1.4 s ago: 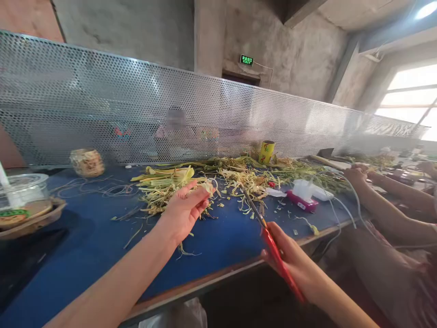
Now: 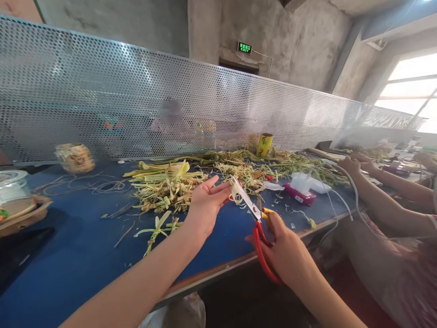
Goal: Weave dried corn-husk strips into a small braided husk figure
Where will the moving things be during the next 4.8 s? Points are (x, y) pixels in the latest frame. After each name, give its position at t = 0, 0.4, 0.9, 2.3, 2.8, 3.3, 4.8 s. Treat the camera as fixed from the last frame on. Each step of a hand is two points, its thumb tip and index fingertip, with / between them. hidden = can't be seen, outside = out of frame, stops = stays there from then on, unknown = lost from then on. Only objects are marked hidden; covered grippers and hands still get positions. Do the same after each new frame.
red and yellow scissors: (260, 224) (262, 209) (266, 199) (249, 203) (248, 201) (250, 200) (257, 208)
small folded husk piece: (234, 188) (241, 181) (234, 178) (236, 165) (236, 162) (240, 164) (229, 175)
left hand: (232, 189)/(215, 176) (241, 178)/(228, 168) (232, 174)/(218, 170) (233, 166)/(227, 161) (234, 166)/(225, 164) (238, 164)/(226, 163) (225, 176)/(207, 147)
right hand: (249, 233)/(261, 223) (252, 216)/(263, 216) (257, 203)/(268, 209) (238, 213)/(251, 210) (239, 210)/(250, 210) (244, 208)/(251, 210) (249, 216)/(263, 214)

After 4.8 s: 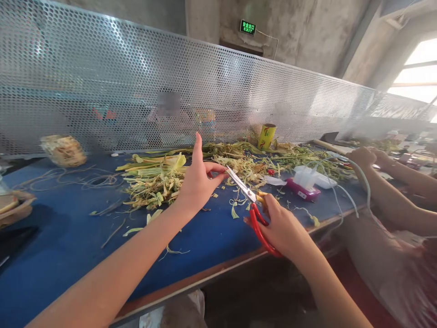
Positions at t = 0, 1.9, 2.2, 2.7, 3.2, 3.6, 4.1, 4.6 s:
red and yellow scissors: (256, 207) (256, 193) stops
small folded husk piece: (226, 170) (175, 181) (162, 184) (148, 184) (153, 185) (159, 193) (153, 188) (144, 202)
braided husk figure: (149, 223) (149, 223) (149, 223) (149, 223) (149, 223) (137, 243) (137, 206) (136, 206)
left hand: (220, 171)/(200, 139) (172, 179)/(133, 159) (157, 184)/(128, 165) (145, 184)/(116, 168) (148, 191)/(114, 165) (152, 231)/(140, 188) (146, 206)/(95, 163) (148, 203)/(98, 158)
right hand: (247, 215)/(263, 213) (249, 189)/(258, 184) (183, 192)/(187, 184) (147, 194)/(146, 186) (162, 188)/(154, 185) (161, 196)/(157, 195) (156, 195)/(156, 191) (152, 203)/(142, 201)

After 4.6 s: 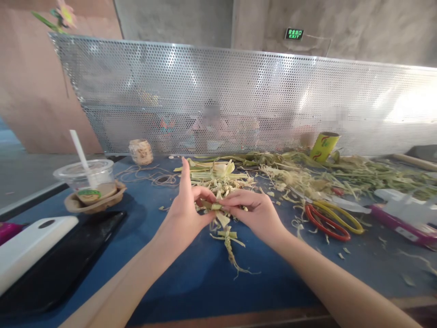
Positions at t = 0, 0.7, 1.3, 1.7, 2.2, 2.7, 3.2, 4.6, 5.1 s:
small folded husk piece: (218, 206) (226, 207) (232, 211) (224, 200) (215, 188) (217, 197) (150, 155) hidden hidden
braided husk figure: (213, 209) (217, 209) (220, 209) (220, 204) (220, 212) (219, 214) (159, 167) (209, 190) (210, 194)
left hand: (220, 207)/(182, 158) (220, 210)/(193, 157) (227, 208)/(191, 158) (230, 205)/(192, 173) (221, 192)/(194, 181) (221, 206)/(192, 162) (165, 159)/(124, 143) (212, 191)/(151, 143) (210, 192)/(159, 143)
right hand: (224, 208)/(218, 204) (224, 209)/(235, 189) (230, 214)/(229, 195) (223, 211)/(225, 200) (223, 206)/(223, 206) (221, 211)/(222, 216) (213, 209)/(207, 211) (214, 186)/(209, 186) (212, 190)/(207, 194)

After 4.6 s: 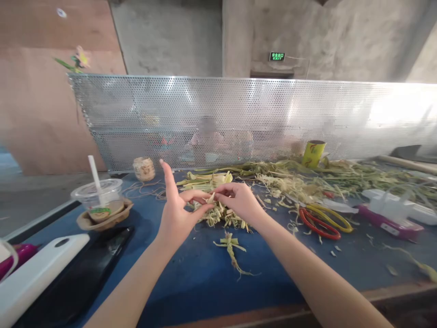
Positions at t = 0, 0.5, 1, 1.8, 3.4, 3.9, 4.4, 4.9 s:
braided husk figure: (211, 200) (212, 203) (209, 201) (202, 206) (213, 206) (212, 211) (212, 212) (208, 213)
right hand: (215, 196)/(211, 196) (213, 200)/(209, 204) (214, 202)/(206, 201) (205, 212)/(202, 204) (216, 194)/(217, 185) (233, 190)/(220, 188) (227, 204)/(222, 216) (214, 205)/(213, 209)

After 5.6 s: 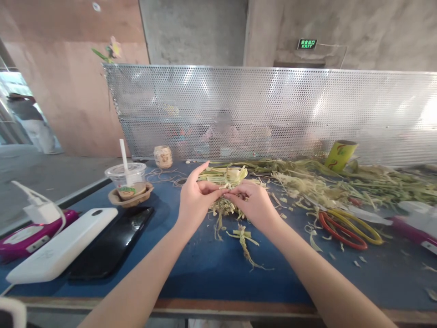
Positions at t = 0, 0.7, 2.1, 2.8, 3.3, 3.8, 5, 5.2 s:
braided husk figure: (221, 204) (228, 194) (232, 193) (226, 189) (221, 191) (221, 192) (228, 187) (227, 187)
left hand: (227, 190)/(208, 162) (229, 190)/(209, 160) (227, 193)/(205, 149) (227, 190)/(192, 156) (226, 190)/(193, 169) (227, 187)/(196, 174) (230, 188)/(201, 167) (231, 189)/(200, 165)
right hand: (226, 196)/(228, 200) (227, 196)/(232, 200) (237, 192)/(226, 168) (232, 191)/(228, 181) (225, 197)/(224, 196) (227, 195)/(224, 197) (235, 184)/(241, 189) (235, 185)/(240, 188)

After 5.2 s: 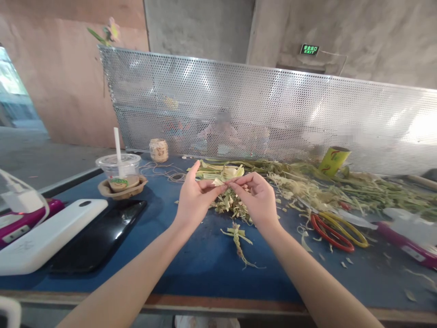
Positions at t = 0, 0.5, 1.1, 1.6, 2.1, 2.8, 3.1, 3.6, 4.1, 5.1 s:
braided husk figure: (225, 185) (227, 186) (224, 187) (226, 197) (226, 199) (229, 204) (227, 202) (229, 205) (231, 215) (231, 199)
left hand: (228, 186)/(198, 161) (229, 185)/(196, 161) (227, 188)/(192, 164) (228, 189)/(193, 168) (231, 193)/(194, 170) (230, 191)/(196, 161) (229, 188)/(197, 156) (230, 194)/(206, 153) (238, 203)/(216, 160) (230, 190)/(208, 155)
right hand: (232, 183)/(238, 186) (235, 184)/(234, 185) (235, 189)/(223, 185) (234, 193)/(225, 192) (236, 195)/(224, 195) (236, 195)/(230, 182) (232, 190)/(234, 177) (231, 190)/(231, 183) (238, 205)/(229, 188) (233, 188)/(242, 168)

